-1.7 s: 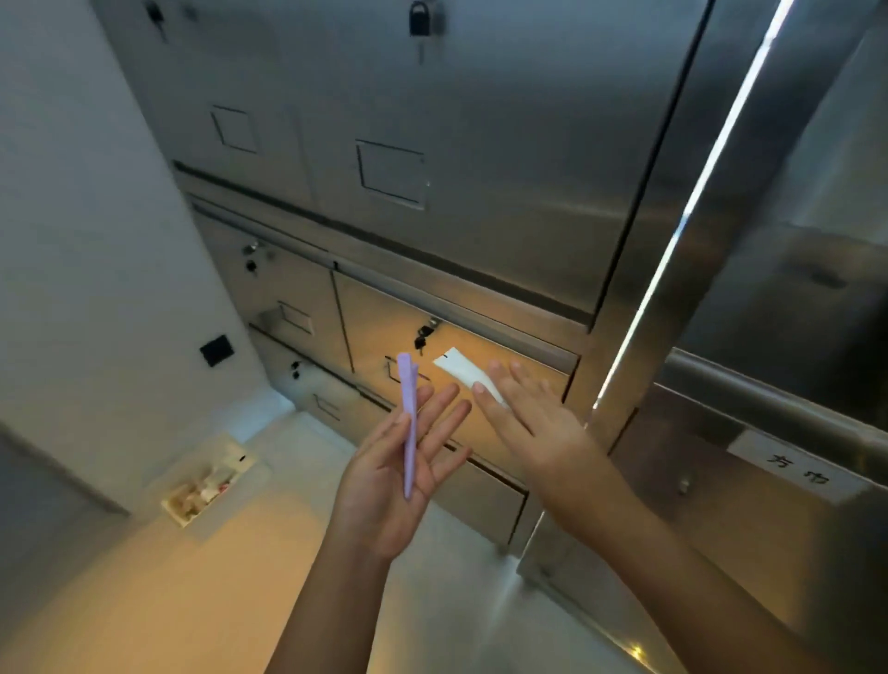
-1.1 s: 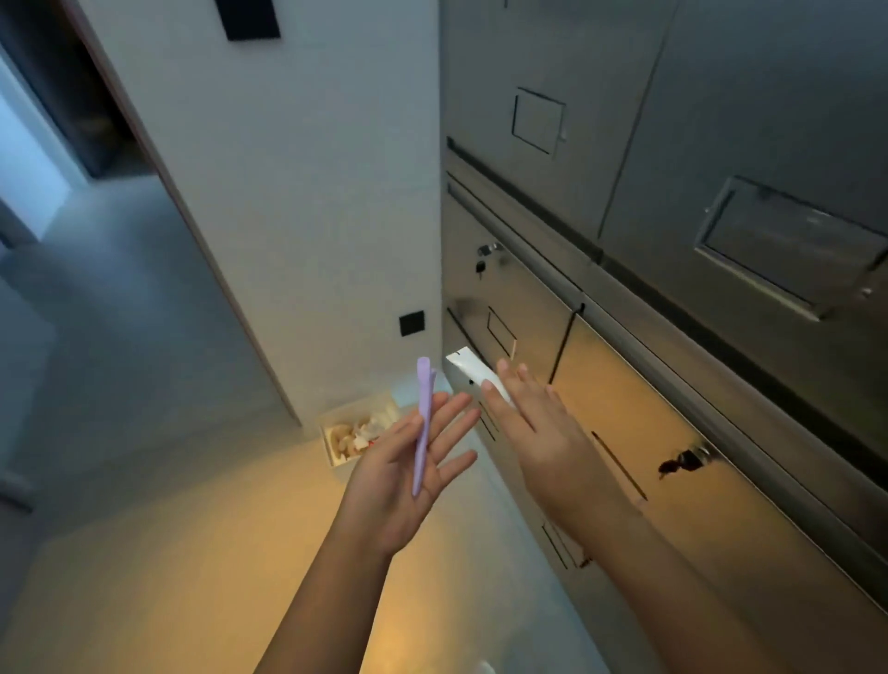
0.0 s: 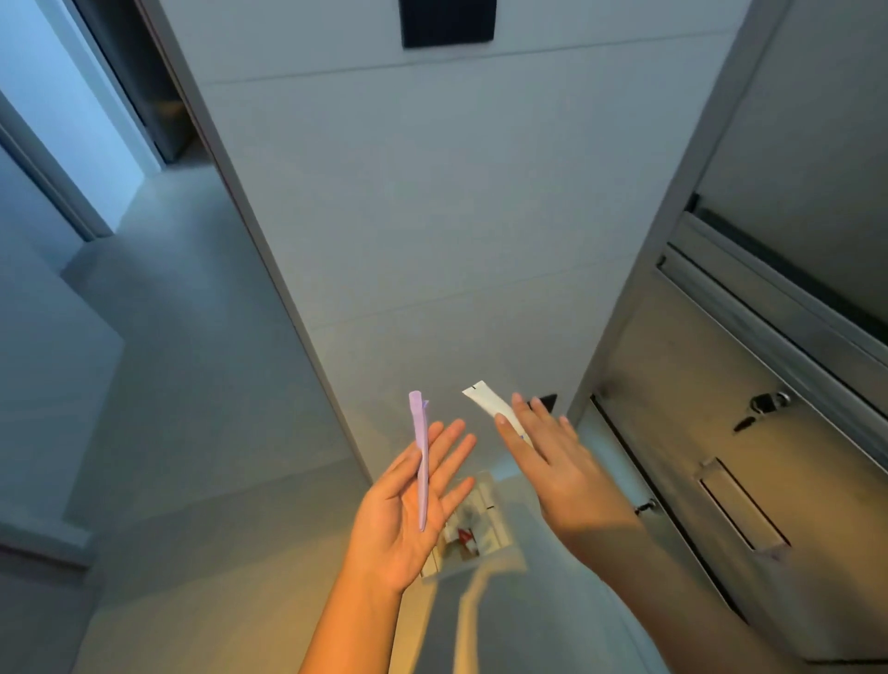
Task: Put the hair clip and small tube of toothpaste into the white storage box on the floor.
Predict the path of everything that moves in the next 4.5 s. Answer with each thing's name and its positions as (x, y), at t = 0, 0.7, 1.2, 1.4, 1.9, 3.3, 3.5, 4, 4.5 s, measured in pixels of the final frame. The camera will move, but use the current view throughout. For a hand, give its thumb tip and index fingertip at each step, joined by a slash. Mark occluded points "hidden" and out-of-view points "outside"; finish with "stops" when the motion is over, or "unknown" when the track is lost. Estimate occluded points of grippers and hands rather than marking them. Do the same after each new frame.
purple hair clip: (422, 456) (438, 454) (438, 495) (447, 499) (455, 511) (461, 508) (461, 508) hidden hidden
small white toothpaste tube: (494, 406) (461, 428) (468, 480) (467, 490) (473, 497) hidden hidden hidden hidden
left hand: (425, 451)/(454, 422) (441, 450)/(452, 437) (439, 493)/(447, 484) (448, 498)/(455, 489) (455, 509)/(459, 500) (445, 518)/(437, 498) (456, 495)/(445, 472) (469, 454)/(462, 421) (506, 383)/(498, 345)
right hand: (562, 465)/(515, 415) (484, 453)/(473, 434) (494, 513)/(476, 490) (484, 519)/(474, 501) (480, 513)/(472, 494) (477, 514)/(474, 495) (469, 496)/(468, 474) (480, 450)/(481, 423) (520, 353)/(517, 318)

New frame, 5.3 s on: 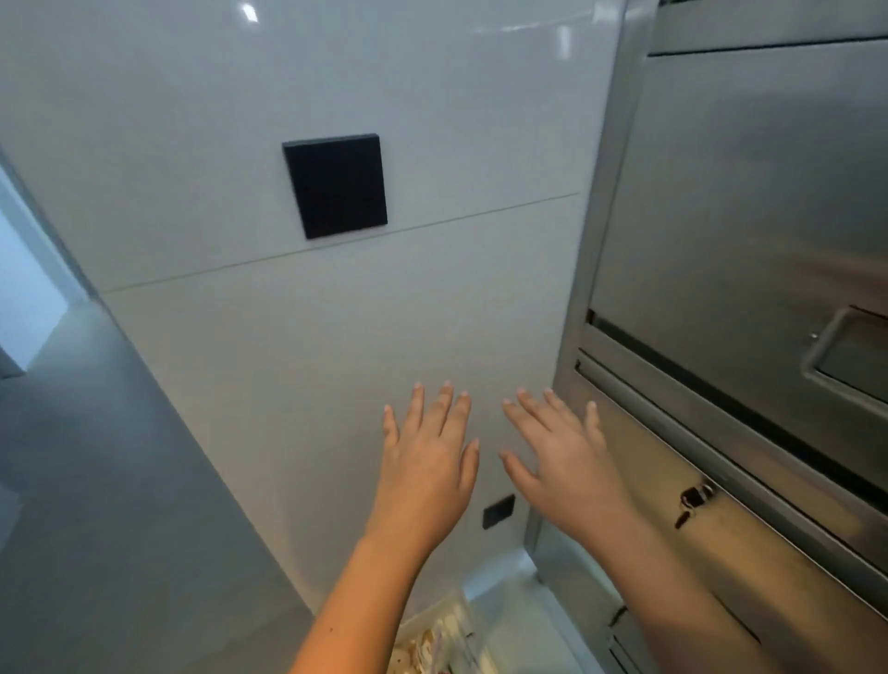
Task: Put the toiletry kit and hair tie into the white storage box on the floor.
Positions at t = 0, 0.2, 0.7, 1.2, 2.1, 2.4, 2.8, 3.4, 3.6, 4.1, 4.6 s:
left hand: (473, 429)/(462, 375) (516, 460)/(515, 401) outside unknown
right hand: (499, 440)/(501, 386) (533, 475)/(548, 416) outside unknown

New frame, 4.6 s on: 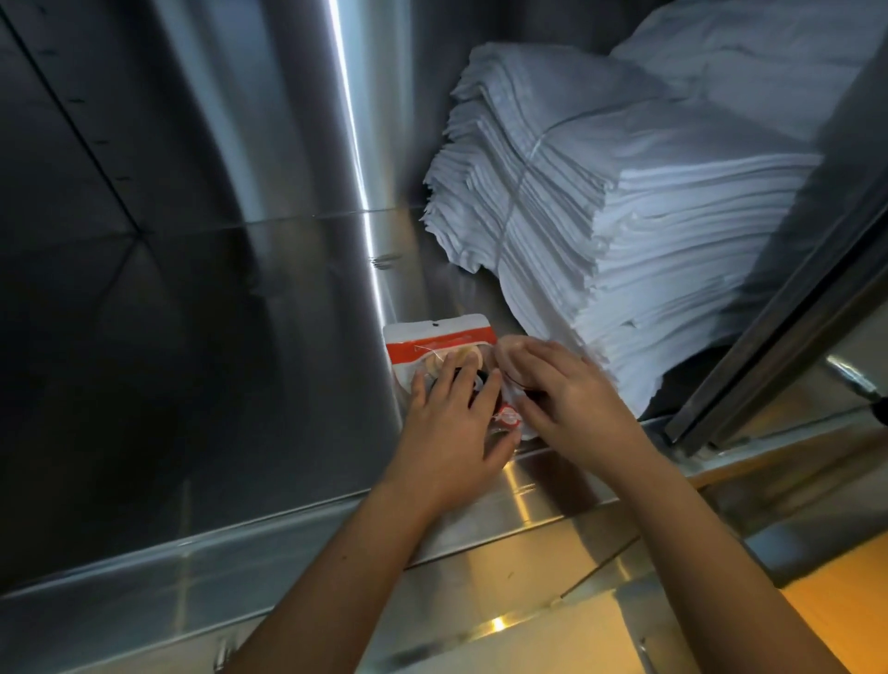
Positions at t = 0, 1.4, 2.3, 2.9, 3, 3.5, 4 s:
toiletry kit pouch with red stripe: (448, 375) (433, 433) (347, 466) outside outside outside hidden
pink hair tie case: (515, 359) (521, 426) (453, 429) (228, 622) outside outside outside
left hand: (516, 419)/(497, 351) (455, 506)/(468, 425) (392, 522)/(375, 460) outside outside unknown
right hand: (520, 398)/(514, 352) (533, 458)/(515, 404) (489, 441)/(444, 410) outside/(164, 665) outside outside unknown

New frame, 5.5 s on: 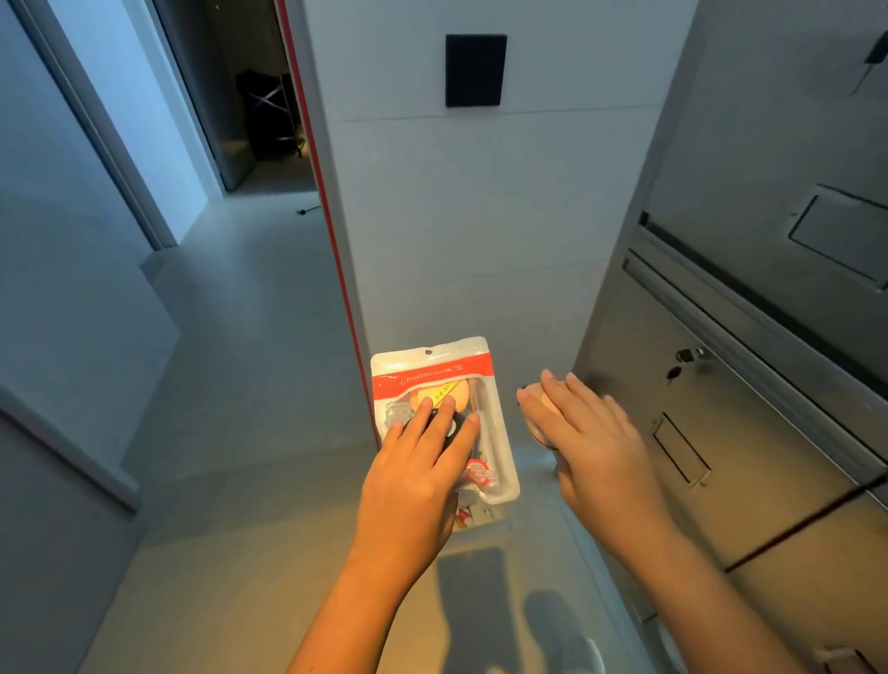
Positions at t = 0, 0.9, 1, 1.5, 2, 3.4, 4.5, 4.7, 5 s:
toiletry kit pouch with red stripe: (443, 420) (508, 248) (510, 244) (464, 320) (453, 403) (446, 486) (443, 496) stops
pink hair tie case: (542, 413) (557, 244) (555, 241) (498, 307) (475, 401) (470, 484) (468, 493) stops
left hand: (457, 496)/(465, 422) (497, 330)/(504, 285) (500, 322)/(506, 280) (461, 375)/(471, 343) (457, 435)/(463, 412) (442, 514)/(448, 493) (452, 518)/(454, 499) (450, 515)/(453, 499) (444, 511)/(448, 497)
right hand: (571, 459)/(532, 398) (571, 310)/(545, 275) (567, 306)/(543, 272) (524, 338)/(503, 322) (497, 417)/(480, 402) (484, 490)/(473, 480) (470, 503)/(462, 487) stops

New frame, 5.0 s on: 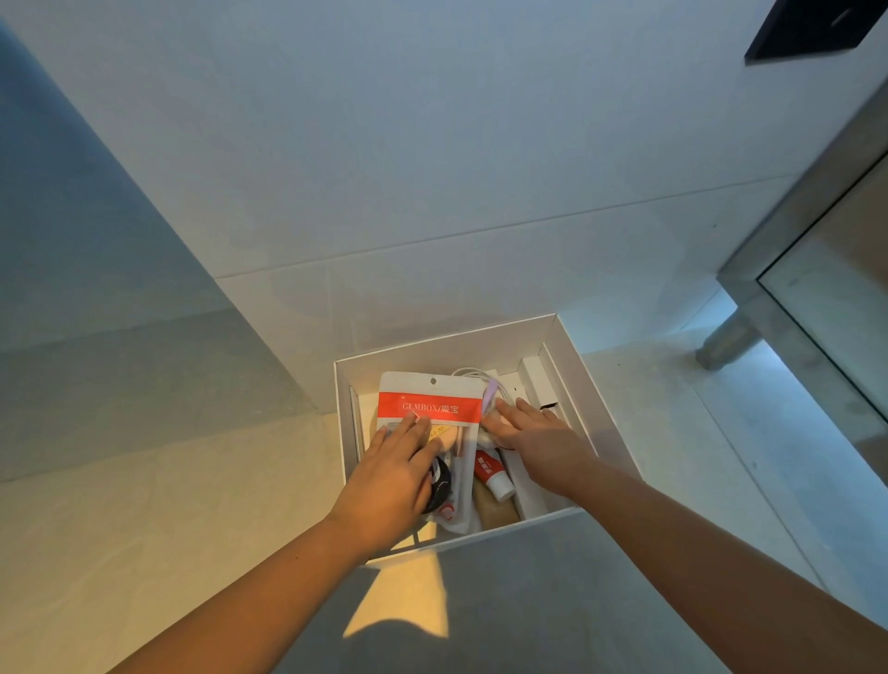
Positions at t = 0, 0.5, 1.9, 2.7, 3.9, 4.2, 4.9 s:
pink hair tie case: (509, 427) hidden (531, 442) stops
white storage box: (472, 441) (472, 441) (472, 441) (475, 446) (476, 459) stops
left hand: (432, 464)/(443, 425) (431, 464)/(444, 422) (306, 510)/(355, 470) (305, 513)/(335, 497) (275, 509)/(321, 501) (274, 512)/(316, 500) (276, 513)/(311, 500)
right hand: (508, 449)/(477, 406) (501, 449)/(481, 409) (615, 415)/(577, 409) (603, 439)/(585, 435) (609, 431)/(586, 444) (613, 433)/(586, 445) (612, 440)/(584, 448)

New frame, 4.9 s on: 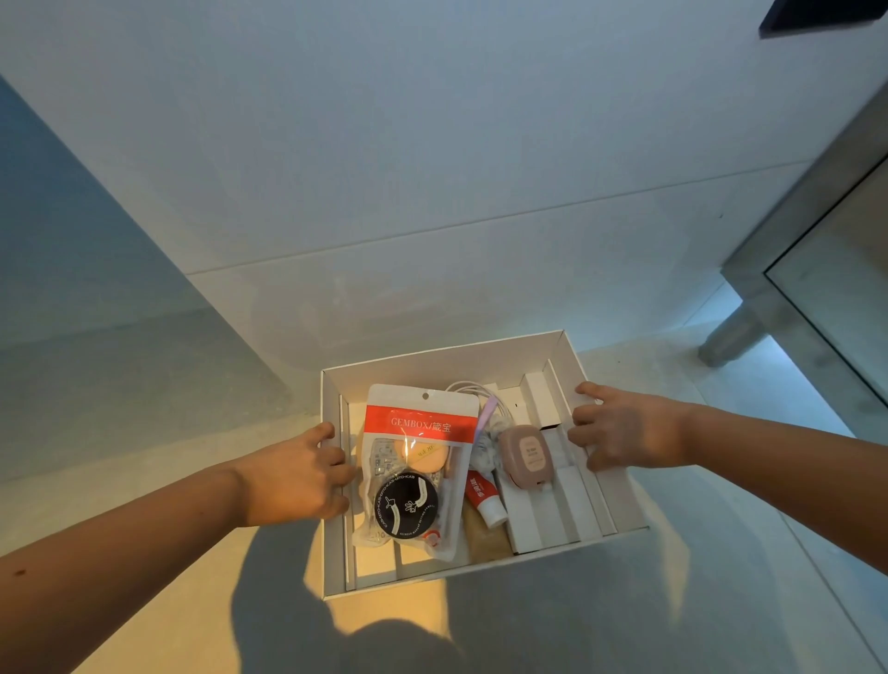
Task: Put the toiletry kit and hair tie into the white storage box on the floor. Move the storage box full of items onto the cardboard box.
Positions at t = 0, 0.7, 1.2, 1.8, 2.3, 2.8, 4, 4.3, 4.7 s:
white storage box: (469, 463) (471, 446) (511, 303) hidden hidden hidden hidden hidden hidden
left hand: (262, 521)/(299, 507) (226, 498)/(272, 484) outside unknown
right hand: (612, 442)/(583, 450) (642, 423)/(609, 427) outside unknown

